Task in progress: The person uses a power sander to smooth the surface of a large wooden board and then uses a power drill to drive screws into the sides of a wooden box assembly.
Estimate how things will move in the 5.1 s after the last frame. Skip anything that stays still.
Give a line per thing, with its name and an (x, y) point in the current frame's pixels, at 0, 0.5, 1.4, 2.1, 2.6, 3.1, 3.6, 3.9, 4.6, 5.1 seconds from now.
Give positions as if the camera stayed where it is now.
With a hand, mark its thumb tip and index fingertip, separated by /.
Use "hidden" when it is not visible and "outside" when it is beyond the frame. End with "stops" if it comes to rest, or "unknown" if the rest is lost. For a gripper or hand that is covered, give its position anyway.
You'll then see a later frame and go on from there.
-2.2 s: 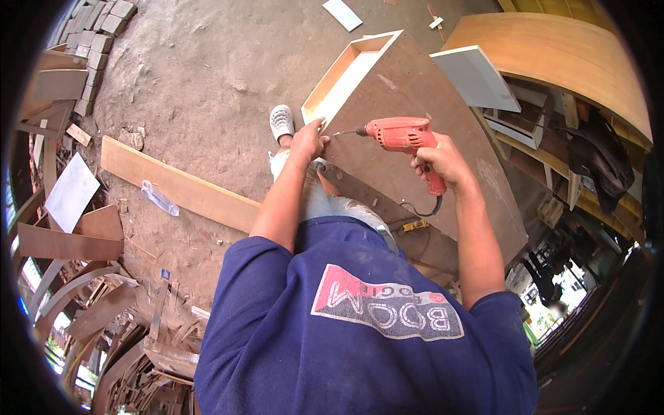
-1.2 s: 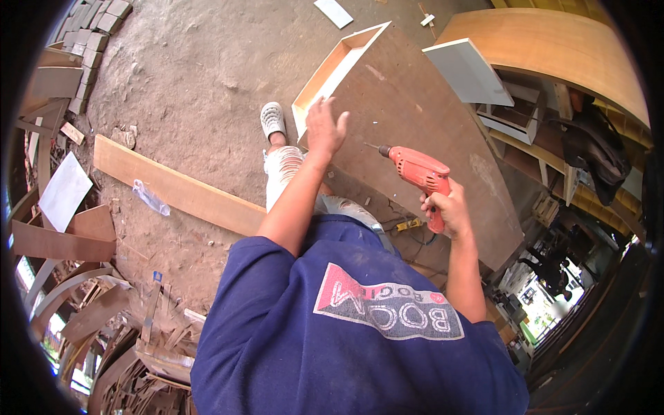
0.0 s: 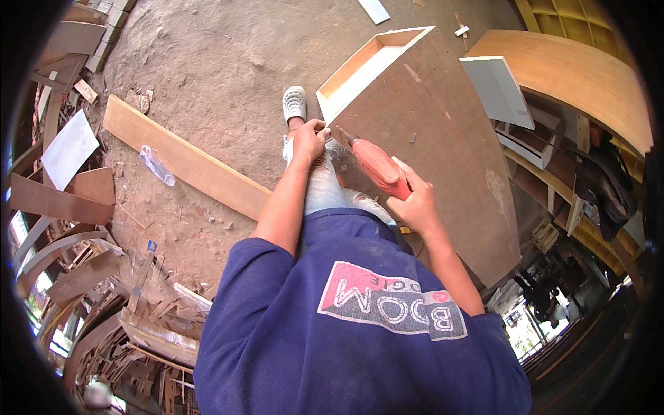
red power drill: (380, 168) (384, 181) (375, 182) (377, 181) (376, 181) (377, 180) (382, 181) (397, 179) (431, 171) (481, 117)
long wooden box assembly: (436, 156) (438, 153) (438, 151) (439, 152) (437, 151) (440, 152) (440, 152) (442, 152) (456, 148) (463, 147)
small metal screw: hidden hidden hidden hidden hidden hidden hidden (351, 139) (373, 142) (389, 144)
left hand: (328, 130)/(324, 125) (327, 131)/(324, 122) (334, 127)/(343, 142) (333, 127)/(344, 138) (332, 126)/(343, 137) (334, 126)/(344, 137) (334, 126)/(342, 138) (333, 126)/(336, 137) (361, 137)/(361, 129) (379, 85)/(362, 78)
right hand: (392, 197)/(397, 158) (394, 207)/(399, 171) (387, 211)/(392, 171) (389, 209)/(392, 168) (385, 210)/(387, 169) (387, 207)/(392, 168) (393, 209)/(399, 170) (408, 207)/(413, 172) (434, 201)/(442, 173) (479, 141)/(482, 127)

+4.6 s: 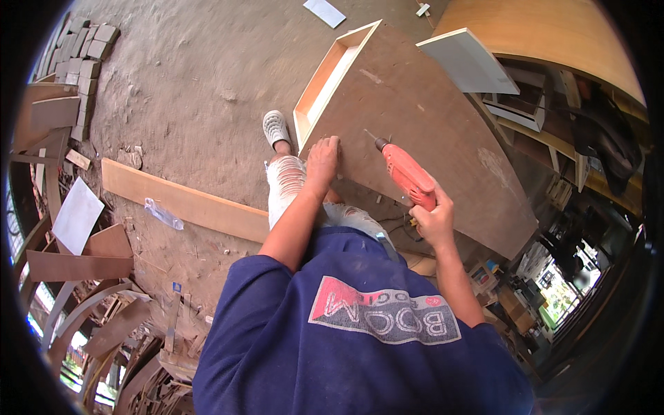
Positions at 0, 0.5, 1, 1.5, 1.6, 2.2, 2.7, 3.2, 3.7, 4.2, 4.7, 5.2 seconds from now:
red power drill: (409, 175) (449, 106) (457, 70) (458, 65) (460, 62) (464, 43) (469, 54) (453, 37) (445, 29) (444, 21) (451, 18) (449, 49)
small metal screw: (351, 156) (367, 155) stops
left hand: (340, 152)/(337, 144) (342, 97)/(325, 95) (341, 101)/(326, 103) (341, 102)/(326, 104) (341, 103)/(325, 105) (337, 103)/(323, 104) (338, 103)/(323, 102) (339, 102)/(324, 102) (340, 103)/(324, 105) (338, 102)/(323, 104) stops
right hand: (417, 205)/(421, 174) (450, 135)/(453, 117) (463, 95)/(462, 83) (467, 91)/(465, 80) (470, 86)/(466, 75) (474, 64)/(470, 62) (480, 78)/(474, 70) (467, 62)/(459, 48) (456, 50)/(453, 42) (450, 41)/(449, 39) (455, 41)/(455, 43) (456, 79)/(457, 60)

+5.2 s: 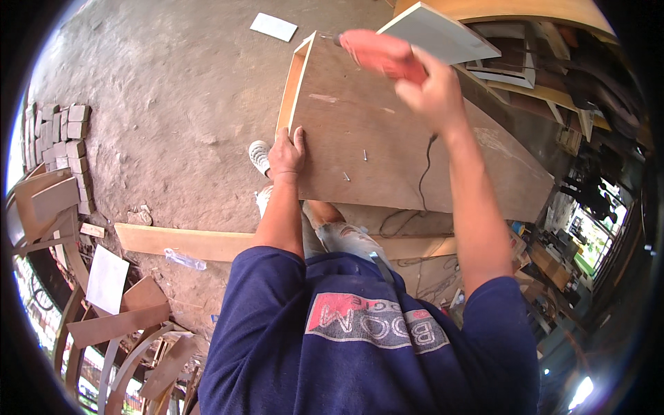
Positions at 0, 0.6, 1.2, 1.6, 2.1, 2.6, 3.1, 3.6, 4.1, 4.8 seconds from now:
red power drill: (382, 55) (400, 210) (384, 258) (348, 251) (375, 226) (414, 250) (398, 232) (404, 214) stops
long wooden box assembly: (417, 142) (417, 144) (416, 139) (435, 149) stops
small metal screw: (365, 155) (365, 155) (365, 155) (365, 155) (365, 155) (365, 155) (365, 155) (365, 155) (364, 117) hidden
left hand: (299, 128)/(288, 134) (299, 128)/(288, 135) (297, 130)/(281, 124) (386, 263)/(380, 261) (395, 242)/(392, 236) (367, 237)/(353, 221) (314, 242)/(300, 233) (346, 173)/(334, 172) (335, 176)/(335, 172) (337, 183)/(334, 175)
right hand: (405, 84)/(402, 59) (415, 242)/(426, 209) (385, 292)/(408, 275) (358, 312)/(392, 296) (432, 325)/(432, 326) (427, 271)/(427, 271) (418, 253)/(418, 252) (367, 169)/(371, 166) (355, 117)/(361, 117) (340, 52)/(344, 51)

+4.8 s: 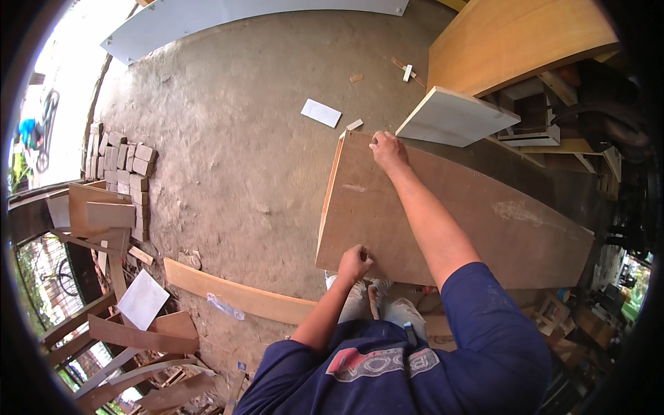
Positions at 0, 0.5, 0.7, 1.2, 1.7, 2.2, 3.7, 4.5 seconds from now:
small metal screw: (373, 140) (385, 210) (405, 217) hidden hidden hidden hidden hidden
left hand: (371, 260)/(368, 252) (382, 227)/(379, 220) (399, 224)/(397, 214) (368, 144)/(364, 140) (365, 139)/(356, 138) (368, 139)/(356, 138) (367, 136)/(356, 138) (396, 162)/(391, 167)
right hand: (374, 144)/(377, 143) (384, 198)/(377, 203) (399, 201)/(390, 210) (424, 226)/(423, 238) (422, 224)/(420, 235) stops

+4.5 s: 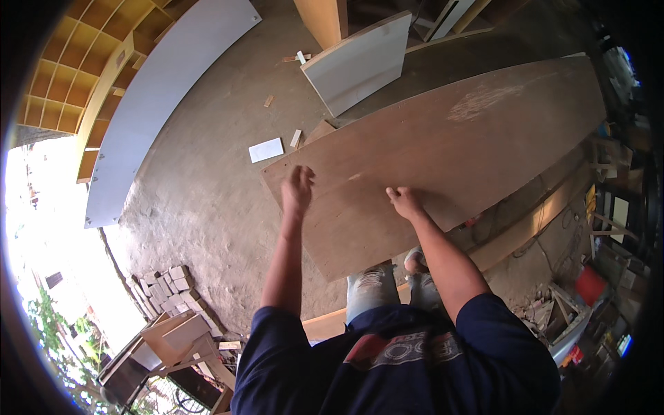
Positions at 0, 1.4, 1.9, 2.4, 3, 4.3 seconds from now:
long wooden box assembly: (441, 158) (441, 158) (441, 158) (441, 158) (463, 142) (478, 170)
left hand: (304, 169)/(307, 174) (401, 210)/(370, 176) (396, 213)/(366, 185) (401, 204)/(376, 179) (456, 104)/(437, 87) (498, 110)/(470, 124)
right hand: (384, 187)/(391, 198) (509, 40)/(498, 36) (502, 6)/(489, 8) (504, 161)/(503, 165) (542, 162)/(531, 170) (553, 171)/(536, 173)

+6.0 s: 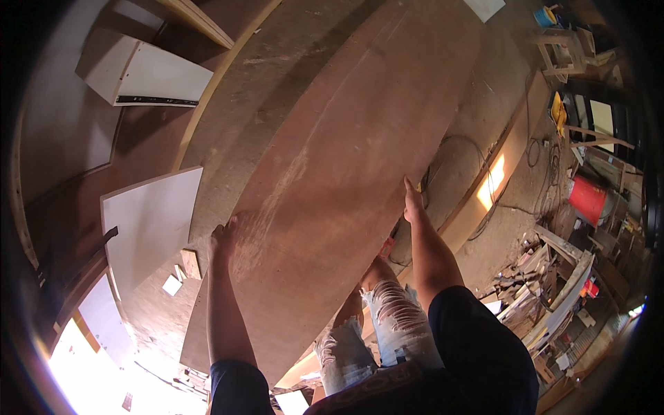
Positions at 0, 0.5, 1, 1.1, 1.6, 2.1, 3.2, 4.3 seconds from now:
red power drill: (387, 248) (387, 248) (387, 248) (387, 248) (380, 248) (395, 325) outside (241, 406)
long wooden box assembly: (327, 197) (319, 220) (290, 286) (290, 286) (290, 286) (290, 286) (290, 286) (255, 295)
left hand: (235, 217)/(224, 230) (231, 241)/(212, 235) (315, 364)/(303, 357) (320, 365)/(310, 358) (316, 362)/(312, 357) (356, 371)/(350, 355) (266, 381)/(275, 378) (230, 369)/(239, 369)
right hand: (405, 176)/(403, 185) (404, 198)/(400, 200) (378, 295)/(385, 290) (377, 282)/(388, 276) (375, 250)/(389, 245) (397, 308)/(401, 314) (315, 411)/(304, 397) outside/(232, 403)

